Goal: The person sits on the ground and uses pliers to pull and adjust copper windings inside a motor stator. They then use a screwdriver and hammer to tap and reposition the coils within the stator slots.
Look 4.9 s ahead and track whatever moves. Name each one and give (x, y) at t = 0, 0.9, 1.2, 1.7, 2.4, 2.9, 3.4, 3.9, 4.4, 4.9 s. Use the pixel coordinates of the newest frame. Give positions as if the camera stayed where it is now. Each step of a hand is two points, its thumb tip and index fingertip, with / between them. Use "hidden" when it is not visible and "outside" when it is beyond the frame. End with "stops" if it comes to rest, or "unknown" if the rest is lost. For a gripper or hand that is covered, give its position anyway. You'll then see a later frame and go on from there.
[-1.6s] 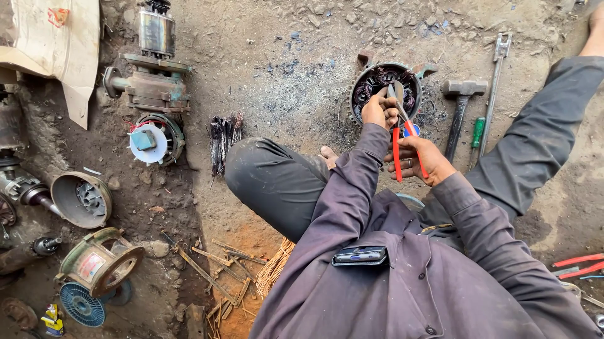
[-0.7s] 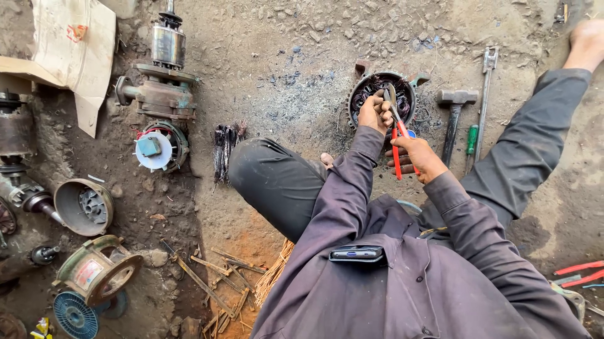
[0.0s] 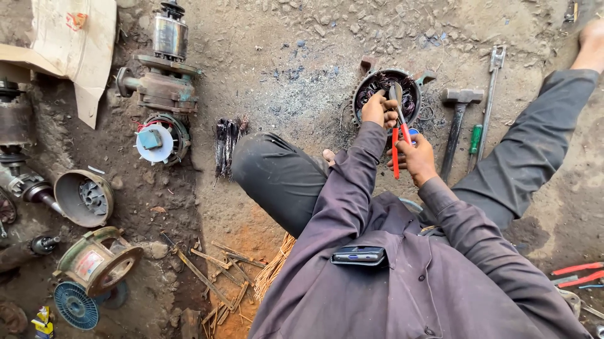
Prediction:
red-handled pliers: (399, 124) (400, 114) (402, 113) (402, 115) (397, 118) (394, 117) (397, 124) (428, 152) (424, 149) (416, 148)
left hand: (380, 87)/(385, 94) (379, 94)/(389, 86) (385, 95)/(389, 87) (384, 95)/(386, 93) (384, 97)/(388, 89) (379, 92)/(383, 88) (385, 89)/(389, 83) (382, 86)/(395, 77) (415, 102)/(405, 73) (393, 102)/(383, 88)
right hand: (400, 143)/(400, 140) (401, 121)/(406, 125) (404, 122)/(408, 121) (404, 124)/(408, 124) (392, 144)/(387, 148) (388, 139)/(383, 144) (387, 150)/(383, 153) (415, 182)/(411, 176) (413, 178)/(409, 171) (411, 179)/(405, 172)

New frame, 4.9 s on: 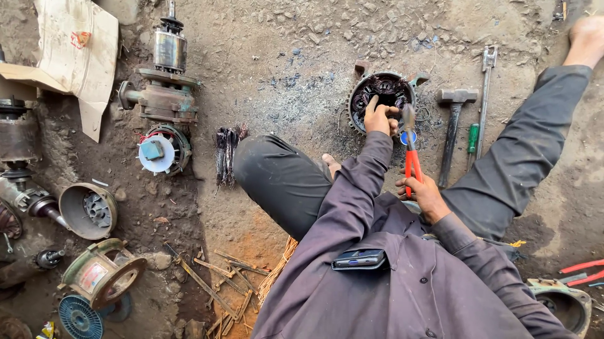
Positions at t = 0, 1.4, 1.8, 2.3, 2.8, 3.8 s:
red-handled pliers: (411, 149) (399, 126) (396, 124) (404, 134) (403, 130) (398, 122)
right hand: (407, 179)/(402, 172) (400, 135)/(385, 148) (391, 148)/(387, 149) (412, 156)/(404, 158) (409, 152)/(402, 156) (401, 135)/(398, 143)

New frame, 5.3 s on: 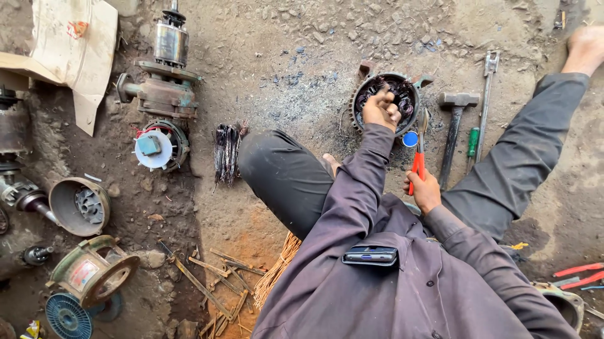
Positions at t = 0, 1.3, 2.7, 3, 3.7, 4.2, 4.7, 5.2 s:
red-handled pliers: (420, 152) (403, 132) (406, 132) (404, 132) (399, 133) (400, 133) (403, 126) (399, 129)
left hand: (382, 87)/(389, 78) (388, 106)/(393, 101) (393, 110)/(397, 105) (392, 109)/(395, 105) (389, 109)/(385, 103) (393, 111)/(390, 104) (399, 103)/(389, 101) (394, 102)/(389, 100)
right hand: (410, 172)/(408, 171) (405, 149)/(397, 152) (409, 151)/(399, 152) (408, 149)/(398, 152) (400, 151)/(396, 149) (396, 150)/(396, 146) (410, 139)/(404, 142) (396, 155)/(395, 151)

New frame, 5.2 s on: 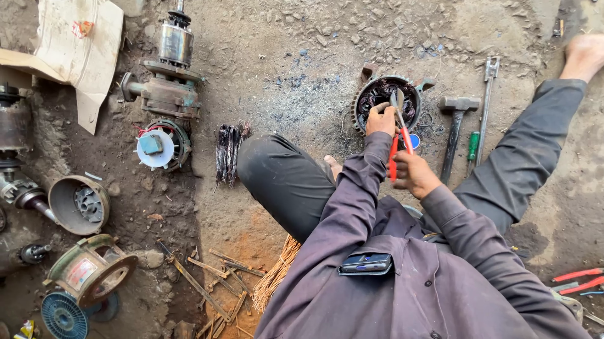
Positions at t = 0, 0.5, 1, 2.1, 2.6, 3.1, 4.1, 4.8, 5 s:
red-handled pliers: (398, 130) (398, 128) (407, 126) (396, 125) (401, 127) (409, 137) (410, 151) (405, 132) (405, 130)
left hand: (393, 104)/(389, 102) (390, 105)/(387, 101) (392, 104)/(391, 99) (385, 97)/(388, 92) (385, 100)/(386, 97) (387, 102)/(389, 93) (413, 111)/(400, 86) (393, 109)/(399, 110) (395, 108)/(400, 113)
right hand: (396, 155)/(394, 152) (397, 154)/(398, 154) (413, 143)/(407, 151) (393, 136)/(389, 145) (399, 152)/(395, 155) (396, 159)/(393, 163) (399, 169)/(399, 163) (407, 148)/(396, 154) (408, 141)/(394, 151)

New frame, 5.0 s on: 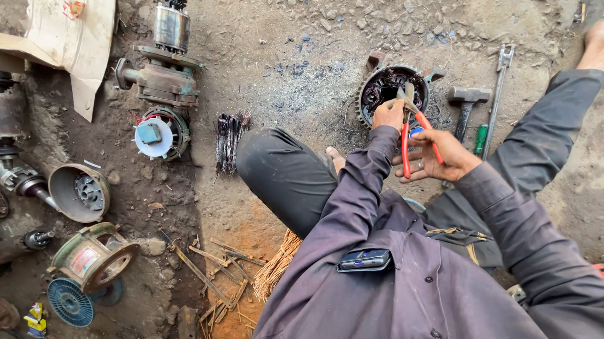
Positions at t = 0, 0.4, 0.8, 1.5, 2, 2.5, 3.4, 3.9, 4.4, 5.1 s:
red-handled pliers: (412, 122) (407, 116) (407, 122) (411, 117) (408, 119) (418, 139) (420, 138) (421, 138) (421, 140) (411, 130)
left hand: (402, 98)/(407, 103) (411, 94)/(394, 99) (410, 102)/(398, 102) (414, 97)/(401, 96) (417, 95)/(394, 90) (413, 95)/(395, 71) (405, 98)/(392, 80) (418, 103)/(401, 79) (396, 90)/(396, 83) (387, 92)/(395, 87)
right hand: (416, 135)/(400, 145) (405, 131)/(399, 137) (405, 143)/(406, 146) (409, 136)/(408, 138) (404, 138)/(416, 140) (406, 157)/(411, 149) (411, 162)/(415, 150) (410, 163)/(412, 151) (419, 168)/(418, 155) (412, 157)/(405, 154)

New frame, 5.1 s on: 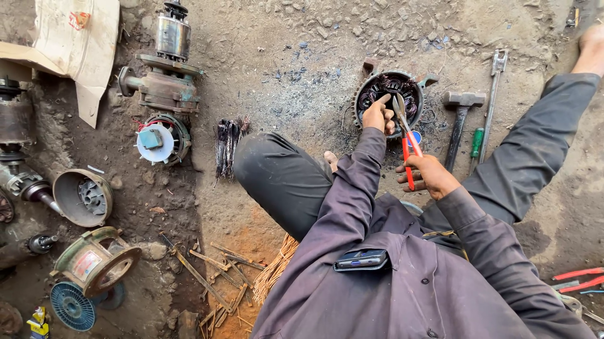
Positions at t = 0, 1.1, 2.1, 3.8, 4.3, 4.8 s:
red-handled pliers: (407, 135) (408, 134) (424, 147) (562, 118) outside outside
left hand: (383, 97)/(392, 93) (388, 97)/(394, 94) (425, 115)/(399, 85) (447, 60)/(451, 38) unknown
right hand: (408, 161)/(402, 159) (397, 159)/(398, 154) (412, 170)/(415, 160) (540, 172)/(547, 153) outside (584, 232)/(584, 199)

